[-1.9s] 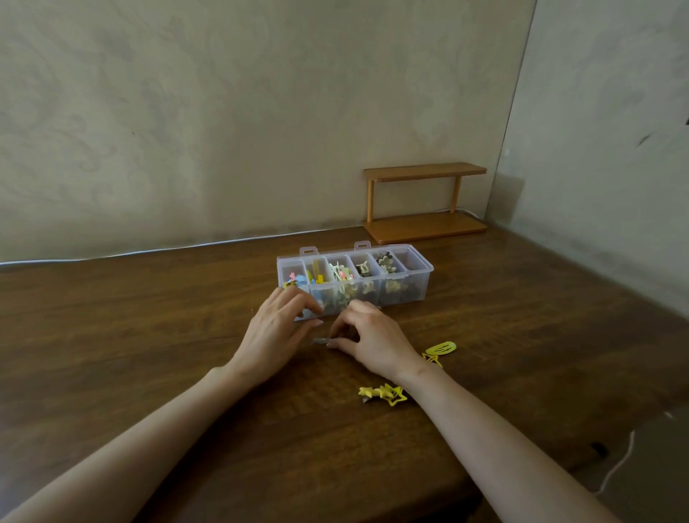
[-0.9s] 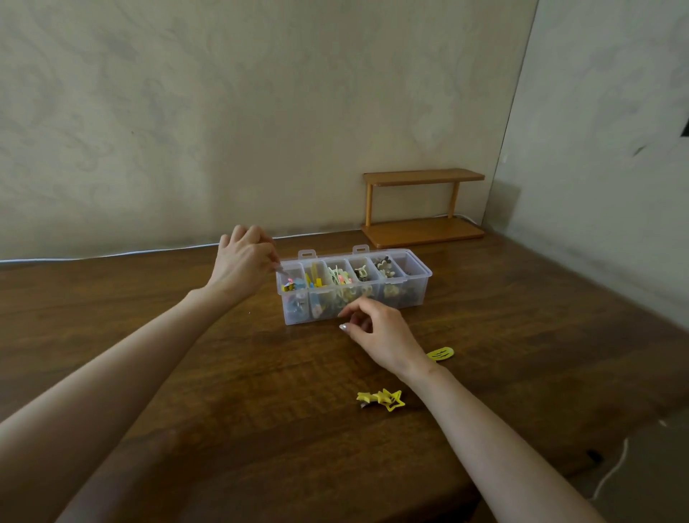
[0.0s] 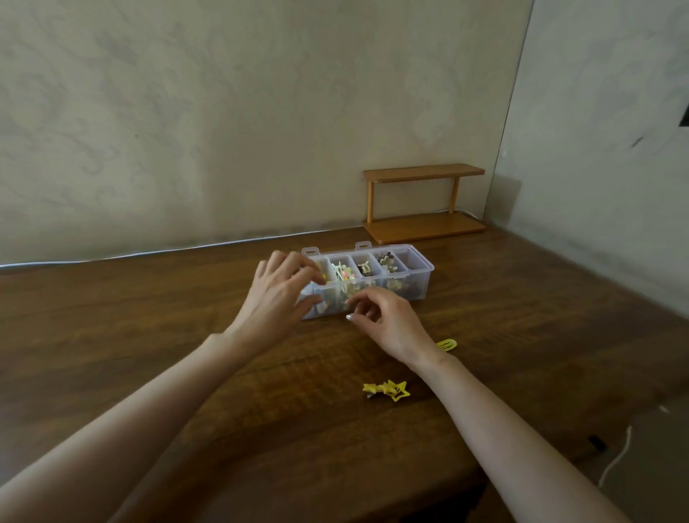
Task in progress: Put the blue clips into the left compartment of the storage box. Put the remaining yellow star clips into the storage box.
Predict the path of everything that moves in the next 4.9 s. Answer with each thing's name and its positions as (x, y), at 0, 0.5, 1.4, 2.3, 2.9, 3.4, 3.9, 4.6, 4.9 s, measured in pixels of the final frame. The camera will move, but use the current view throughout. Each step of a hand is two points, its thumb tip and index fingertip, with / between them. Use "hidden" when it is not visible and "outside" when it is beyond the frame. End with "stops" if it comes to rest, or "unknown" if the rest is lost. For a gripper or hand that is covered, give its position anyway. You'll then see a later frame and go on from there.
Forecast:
yellow multi-star bar clip: (376, 388) (376, 388) (325, 315) (301, 274) (295, 281) stops
yellow star clip: (398, 390) (396, 384) hidden (368, 328) (360, 321) (314, 259) (317, 266) (321, 279) (321, 279)
yellow oval snap clip: (445, 345) (445, 345) (445, 345) (445, 345) (445, 345) hidden hidden hidden (416, 347)
yellow star clip: hidden hidden hidden hidden hidden hidden hidden (424, 354) (391, 343)
left hand: (322, 295)/(318, 282) (351, 346)/(348, 329) (321, 323)/(316, 312) (305, 271)/(300, 261) (353, 328)/(349, 318) (310, 253)/(306, 256) (332, 265)/(325, 264) (367, 321)/(370, 312) (373, 333)/(376, 322)
right hand: (349, 317)/(347, 303) (375, 411)/(366, 379) (355, 355)/(359, 334) (368, 329)/(369, 325) (366, 325)/(367, 318) (384, 317)/(379, 308) (388, 314)/(383, 305) (426, 352)/(427, 343) (392, 339)/(389, 330)

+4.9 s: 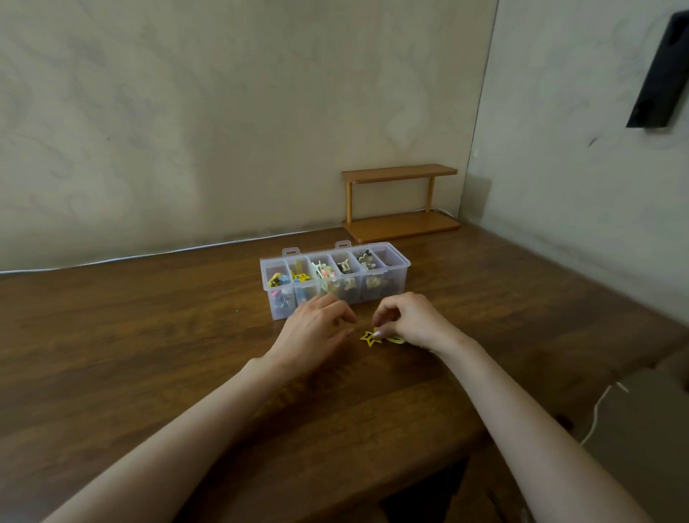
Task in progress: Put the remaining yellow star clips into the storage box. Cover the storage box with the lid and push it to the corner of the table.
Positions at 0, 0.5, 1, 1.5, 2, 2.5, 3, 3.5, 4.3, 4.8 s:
yellow oval snap clip: (394, 340) (349, 297) (300, 258) (300, 264) (301, 270) (301, 276) (301, 276) hidden hidden hidden
yellow star clip: (370, 338) (370, 338) (368, 337) (369, 336) (364, 332) (359, 330) (321, 266) (296, 264) hidden hidden
left hand: (353, 328)/(355, 318) (336, 300)/(335, 299) (293, 253)/(288, 254) (311, 259)/(302, 262) (336, 293)/(334, 289) (332, 314)/(337, 307) (291, 295)/(279, 278) (272, 306)/(271, 276) (280, 280)/(269, 261) (262, 261)/(271, 260)
right hand: (371, 333)/(369, 325) (359, 315)/(359, 302) (363, 346)/(369, 334) (362, 344)/(368, 332) (360, 340)/(369, 326) (359, 332)/(365, 326) (330, 268)/(321, 262) (301, 262)/(290, 253) (424, 227)/(427, 226) (389, 237)/(385, 242)

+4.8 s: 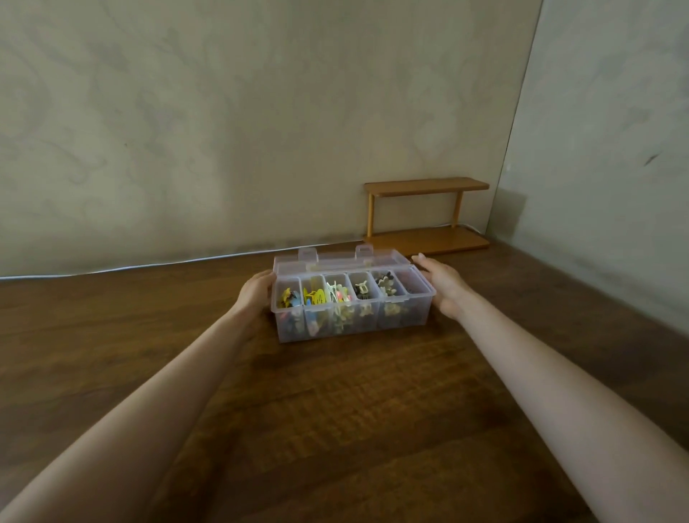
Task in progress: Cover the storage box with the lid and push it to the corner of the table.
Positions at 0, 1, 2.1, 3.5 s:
clear plastic storage box with lid: (352, 300) (353, 302) (355, 300) (425, 233)
left hand: (277, 279)/(286, 277) (281, 291)/(276, 271) (318, 311)/(287, 279) (396, 231)/(368, 216)
right hand: (415, 257)/(411, 262) (422, 281)/(416, 263) (401, 303)/(414, 277) (461, 223)/(464, 218)

